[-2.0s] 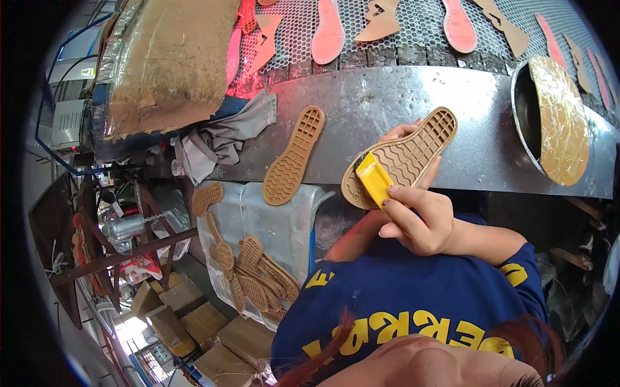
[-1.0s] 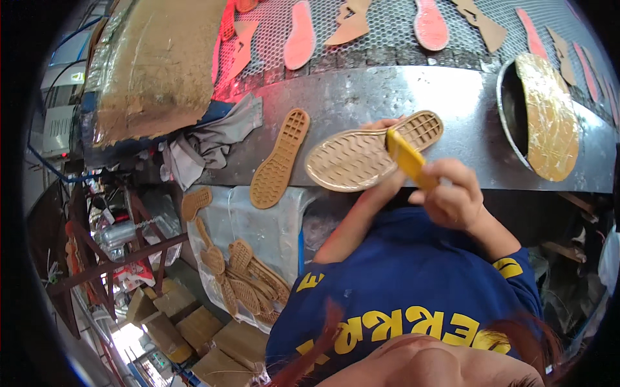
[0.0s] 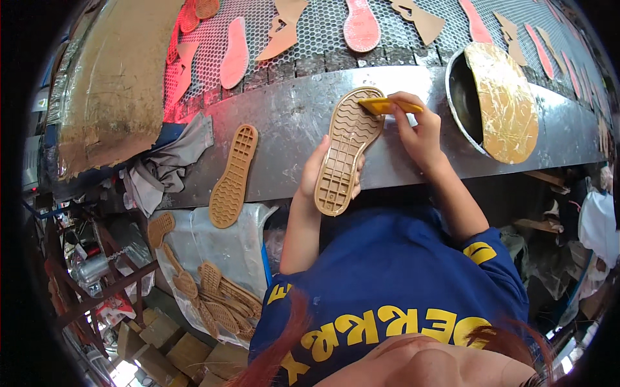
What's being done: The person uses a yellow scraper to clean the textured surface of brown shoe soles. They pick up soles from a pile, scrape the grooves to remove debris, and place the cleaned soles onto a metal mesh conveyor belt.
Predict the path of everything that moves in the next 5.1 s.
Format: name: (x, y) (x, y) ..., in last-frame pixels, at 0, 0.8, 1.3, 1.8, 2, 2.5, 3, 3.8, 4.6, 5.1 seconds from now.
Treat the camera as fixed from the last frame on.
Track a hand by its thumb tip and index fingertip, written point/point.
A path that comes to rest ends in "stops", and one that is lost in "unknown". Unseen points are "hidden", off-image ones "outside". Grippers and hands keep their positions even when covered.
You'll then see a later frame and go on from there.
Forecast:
yellow scraper brush: (387, 105) (354, 133) (350, 179) (360, 167) (349, 174) (391, 111) (410, 104) (403, 109) (479, 120) (495, 110)
brown rubber shoe sole: (347, 149) (344, 152) (349, 152) (348, 151) (348, 151) (323, 135) outside stops
brown rubber shoe sole: (233, 177) (233, 177) (233, 177) (233, 177) (233, 177) (233, 177) (233, 177) (272, 156) (265, 132) (321, 106)
left hand: (324, 135)/(361, 142) (318, 136)/(358, 144) (322, 135)/(359, 140) (321, 135)/(356, 141) (322, 135)/(358, 141) (295, 132)/(334, 120) (264, 44)/(224, 34) (270, 190)/(232, 160) (247, 124)/(226, 120) (341, 152)/(356, 132)
right hand: (394, 110)/(391, 97) (371, 140)/(357, 132) (367, 180)/(359, 175) (374, 168)/(364, 162) (370, 182)/(357, 173) (409, 111)/(404, 99) (427, 103)/(417, 93) (424, 107)/(412, 96) (482, 123)/(485, 114) (509, 113)/(508, 105)

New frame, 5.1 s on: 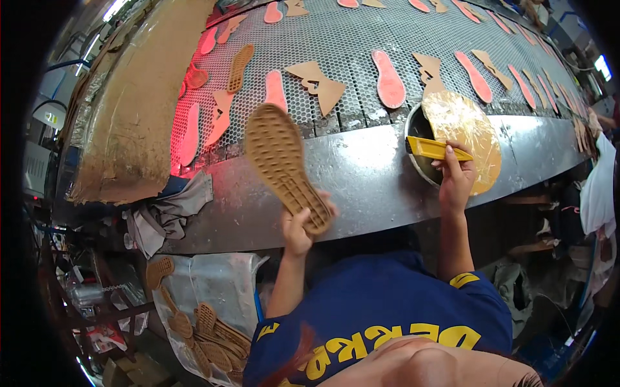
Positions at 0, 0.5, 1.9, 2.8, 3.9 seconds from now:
yellow scraper brush: (436, 150) (388, 149) (336, 203) (344, 235) (435, 154)
brown rubber shoe sole: (286, 169) (330, 177) (328, 179) (328, 183) (297, 219)
left hand: (303, 205)/(316, 189) (305, 206)/(347, 205) (295, 205)/(329, 189) (280, 205)/(331, 186) (343, 214)/(317, 191)
right hand: (450, 148)/(448, 141) (391, 164)/(396, 148) (348, 221)/(344, 204) (361, 238)/(351, 234) (444, 154)/(443, 148)

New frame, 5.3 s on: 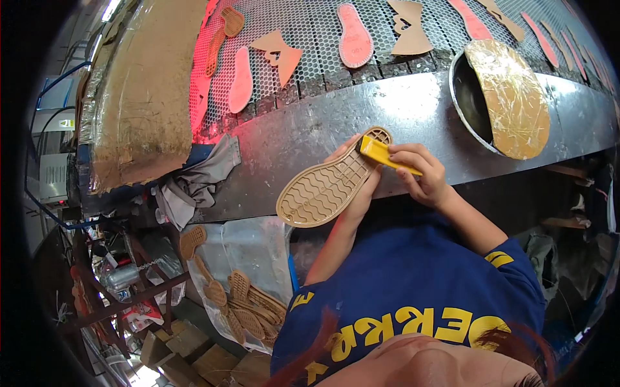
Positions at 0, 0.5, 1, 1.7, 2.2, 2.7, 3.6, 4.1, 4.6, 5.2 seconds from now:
yellow scraper brush: (385, 156) (398, 156) (483, 113) (481, 108) (393, 161) (362, 175) (343, 207) (348, 210) (412, 136) (393, 150)
brown rubber shoe sole: (331, 180) (331, 182) (316, 202) (313, 197) (333, 172) (347, 165) (349, 154) (365, 164) (353, 159) (358, 161)
left hand: (380, 165)/(347, 144) (379, 167)/(350, 144) (372, 218)/(342, 161) (314, 241)/(265, 184) (357, 214)/(296, 172) (385, 207)/(313, 182) (335, 184)/(307, 157) (384, 185)/(333, 158) (369, 196)/(318, 161) (378, 196)/(329, 170)
right hand: (396, 168)/(395, 157) (403, 169)/(407, 159) (486, 126)/(494, 108) (502, 119)/(496, 104) (422, 180)/(413, 167) (389, 217)/(386, 192) (377, 247)/(371, 223) (389, 232)/(382, 224) (418, 142)/(423, 123) (390, 146)/(382, 133)

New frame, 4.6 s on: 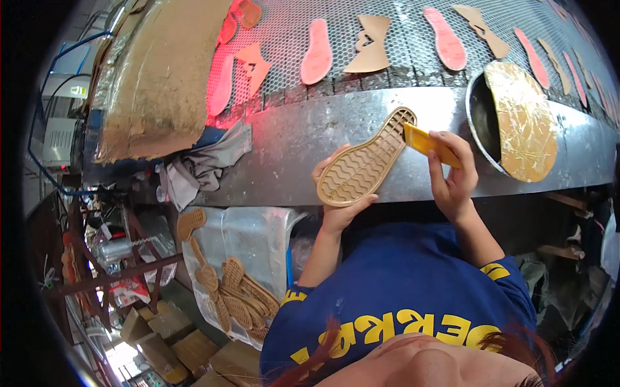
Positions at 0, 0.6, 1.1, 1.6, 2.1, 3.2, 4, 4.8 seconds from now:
yellow scraper brush: (428, 145) (406, 157) (398, 159) (360, 188) (385, 163) (423, 121) (407, 150) (413, 160)
left hand: (377, 198)/(332, 158) (385, 200)/(342, 168) (387, 196)/(343, 163) stops
right hand: (432, 152)/(440, 134) (404, 153)/(399, 139) (401, 165)/(395, 156) (372, 187)/(364, 183) (394, 168)/(388, 161) (416, 117)/(416, 112) (405, 145)/(407, 146) (412, 160)/(418, 159)

